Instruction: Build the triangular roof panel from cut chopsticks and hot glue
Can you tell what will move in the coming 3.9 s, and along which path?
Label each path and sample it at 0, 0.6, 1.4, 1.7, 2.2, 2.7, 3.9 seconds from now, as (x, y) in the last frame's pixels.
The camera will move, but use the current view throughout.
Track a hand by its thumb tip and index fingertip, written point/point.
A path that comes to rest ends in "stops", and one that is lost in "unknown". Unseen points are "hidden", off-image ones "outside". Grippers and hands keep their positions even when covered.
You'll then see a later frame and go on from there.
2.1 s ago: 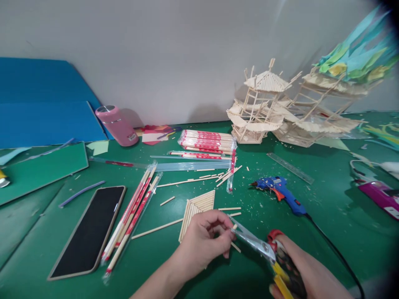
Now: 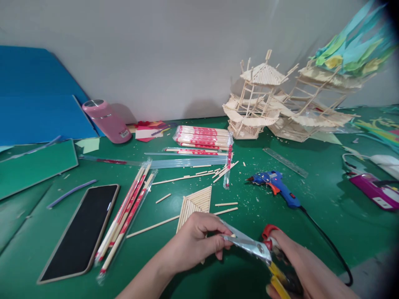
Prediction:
red and yellow handled scissors: (268, 256) (269, 260) (264, 258) (265, 260) (274, 228) (279, 227) (248, 227)
short cut chopstick piece: (232, 237) hidden hidden hidden (231, 240) (185, 212) (189, 264)
left hand: (235, 242)/(236, 248) (235, 248)/(239, 252) (234, 254)/(240, 248) (235, 251)/(237, 252) (235, 242)/(229, 245) (193, 219)/(190, 226) (192, 270)/(186, 283)
right hand: (278, 282)/(267, 251) (272, 280)/(264, 247) (274, 273)/(263, 247) (274, 275)/(267, 259) (272, 239)/(278, 227) (290, 244)/(291, 219) (196, 267)/(190, 272)

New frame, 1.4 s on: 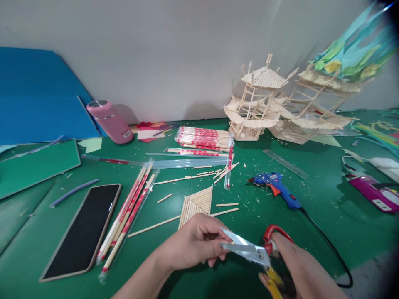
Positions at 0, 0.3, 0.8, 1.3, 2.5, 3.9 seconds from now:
red and yellow handled scissors: (265, 257) (266, 259) (275, 229) (279, 227) (249, 226) (260, 221)
short cut chopstick piece: hidden hidden (232, 239) (187, 211) (191, 262) (273, 233)
left hand: (235, 253)/(241, 247) (236, 249)/(238, 251) (237, 241)/(230, 244) (195, 217)/(192, 225) (194, 268)/(188, 281) (271, 235)/(279, 243)
right hand: (274, 273)/(263, 247) (274, 275)/(267, 259) (273, 239)/(278, 227) (290, 244)/(291, 219) (198, 265)/(192, 270) (279, 233)/(274, 220)

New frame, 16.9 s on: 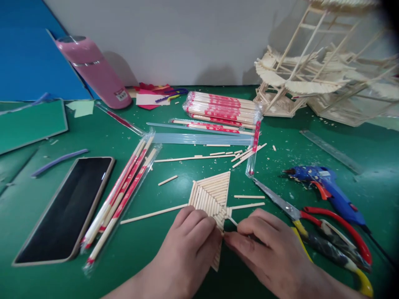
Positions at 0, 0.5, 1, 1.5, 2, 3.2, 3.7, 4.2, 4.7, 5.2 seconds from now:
short cut chopstick piece: (223, 234) (229, 225) (226, 221) stops
left hand: (217, 228)/(222, 236) (220, 230)/(224, 233) (221, 230)/(224, 234) (222, 226)/(225, 231) (222, 223)/(225, 227) (220, 226)/(224, 229) (221, 223)/(224, 227) (220, 225)/(224, 229) (220, 227)/(223, 229) (218, 238)/(230, 226)
right hand: (233, 233)/(229, 238) (239, 226)/(234, 230) (238, 224)/(231, 224) (236, 224)/(231, 224) (240, 224)/(235, 220) (235, 223)/(234, 226) (236, 223)/(234, 229) (237, 222)/(235, 226) (236, 222)/(236, 230) (247, 218)/(243, 218)

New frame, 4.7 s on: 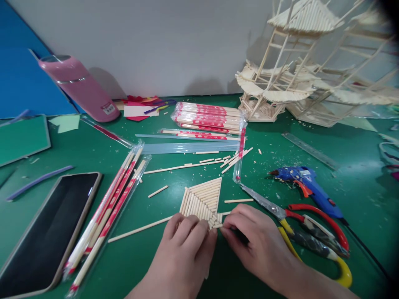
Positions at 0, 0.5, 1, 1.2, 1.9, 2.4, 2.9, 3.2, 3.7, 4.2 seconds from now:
blue hot glue gun: (304, 179) (304, 179) (303, 180) (297, 178) (311, 168) (319, 168) stops
short cut chopstick piece: (158, 191) (158, 191) (158, 191) (158, 191) (158, 191) (158, 191) (160, 190) (178, 209) (230, 265) (233, 247)
left hand: (211, 235)/(215, 237) (210, 247)/(221, 234) (208, 245)/(222, 231) (209, 246)/(222, 232) (184, 235)/(192, 230) (150, 223)/(155, 217) (149, 194)/(153, 203) (195, 244)/(196, 258) (240, 277)/(232, 297) (239, 259)/(232, 268)
right hand: (227, 229)/(227, 236) (236, 223)/(233, 224) (308, 206)/(310, 194) (310, 200)/(312, 184) (327, 181)/(328, 170) (290, 208)/(286, 192) (279, 211)/(276, 195) (252, 242)/(243, 218) (240, 263)/(229, 264) (310, 242)/(303, 216)

